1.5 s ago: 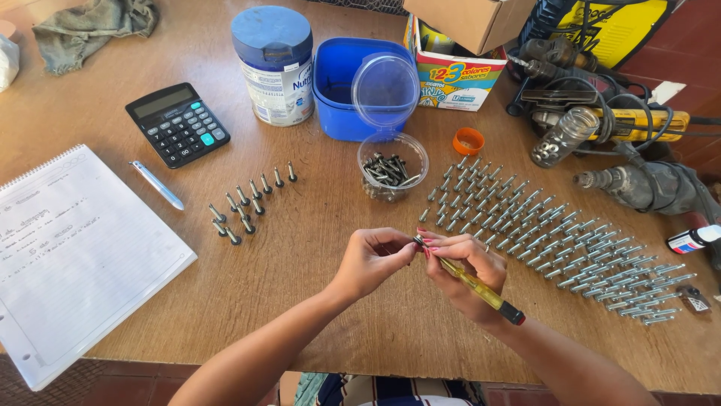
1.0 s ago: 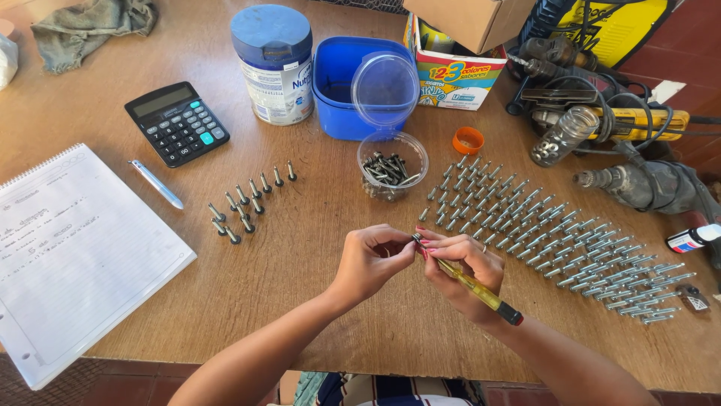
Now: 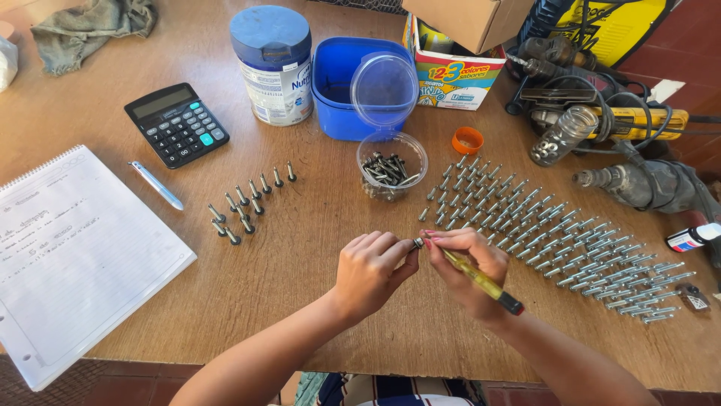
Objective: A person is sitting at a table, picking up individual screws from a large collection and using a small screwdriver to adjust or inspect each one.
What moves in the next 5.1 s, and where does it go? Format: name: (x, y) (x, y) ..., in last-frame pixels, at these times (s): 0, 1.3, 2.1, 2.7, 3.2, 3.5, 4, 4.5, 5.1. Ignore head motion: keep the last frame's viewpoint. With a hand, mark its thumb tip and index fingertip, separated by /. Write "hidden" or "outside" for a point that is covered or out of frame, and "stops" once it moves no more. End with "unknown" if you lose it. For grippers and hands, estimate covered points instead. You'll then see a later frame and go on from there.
yellow screwdriver with black cap: (477, 276) (475, 261) (472, 262) (471, 261) (474, 258) stops
left hand: (412, 250)/(411, 249) (407, 244)/(412, 246) (407, 243)/(412, 248) (407, 242)/(411, 249) (410, 244)/(414, 254) (412, 239)/(413, 255) (407, 236)/(412, 248) (410, 235)/(412, 255) (417, 238)/(412, 262)

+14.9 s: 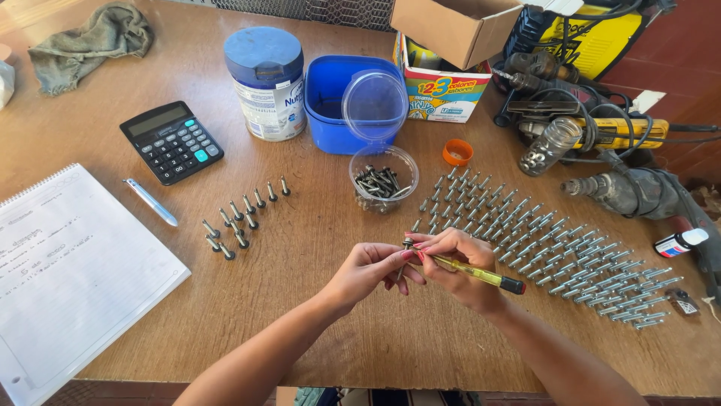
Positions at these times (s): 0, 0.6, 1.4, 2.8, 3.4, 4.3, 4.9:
yellow screwdriver with black cap: (472, 271) (475, 264) (446, 280) (445, 282) (448, 281) (393, 178) (303, 187)
hex-head screw with washer: (403, 259) (398, 249) (410, 247) (410, 245) (413, 246) hidden hidden
left hand: (409, 252)/(421, 261) (400, 243)/(417, 245) (415, 257)/(417, 245) (412, 251)/(409, 232) (410, 252)/(408, 232) (399, 264)/(398, 255) (401, 275)/(402, 266)
right hand: (415, 258)/(423, 256) (423, 249)/(429, 247) (401, 262)/(390, 260) (416, 251)/(420, 248) (425, 247)/(425, 244) (385, 170)/(388, 166) (291, 183)/(287, 174)

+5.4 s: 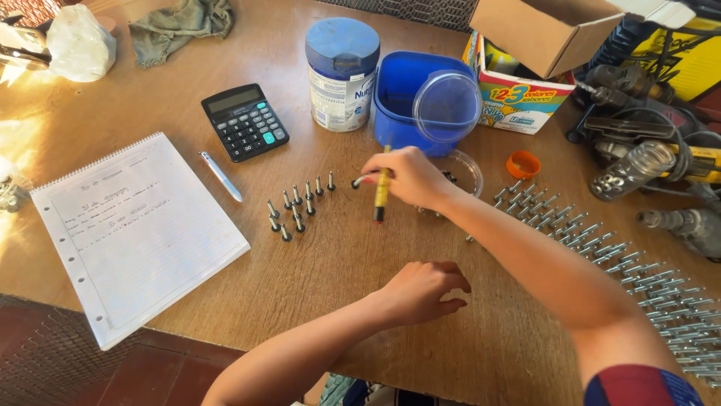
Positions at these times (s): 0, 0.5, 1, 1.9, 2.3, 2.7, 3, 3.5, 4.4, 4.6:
yellow screwdriver with black cap: (383, 186) (491, 298) (483, 295) (542, 276) (550, 280) (546, 283) (548, 284) (545, 289) (542, 295) (542, 295)
hex-head screw with black washer: (360, 180) (467, 243) (463, 243) (454, 253) (454, 260) (456, 265) (456, 268) (457, 267) (461, 260) (461, 259)
left hand: (459, 300)/(464, 288) (461, 245)/(470, 237) (462, 240)/(472, 235) (463, 242)/(473, 245) (463, 252)/(473, 257) (463, 258)/(472, 264) (465, 259)/(474, 265) stops
right hand: (366, 179)/(363, 176) (470, 262)/(470, 263) (466, 266)/(462, 265) (498, 251)/(493, 242) (486, 264)/(489, 258) (485, 268)/(490, 265) stops

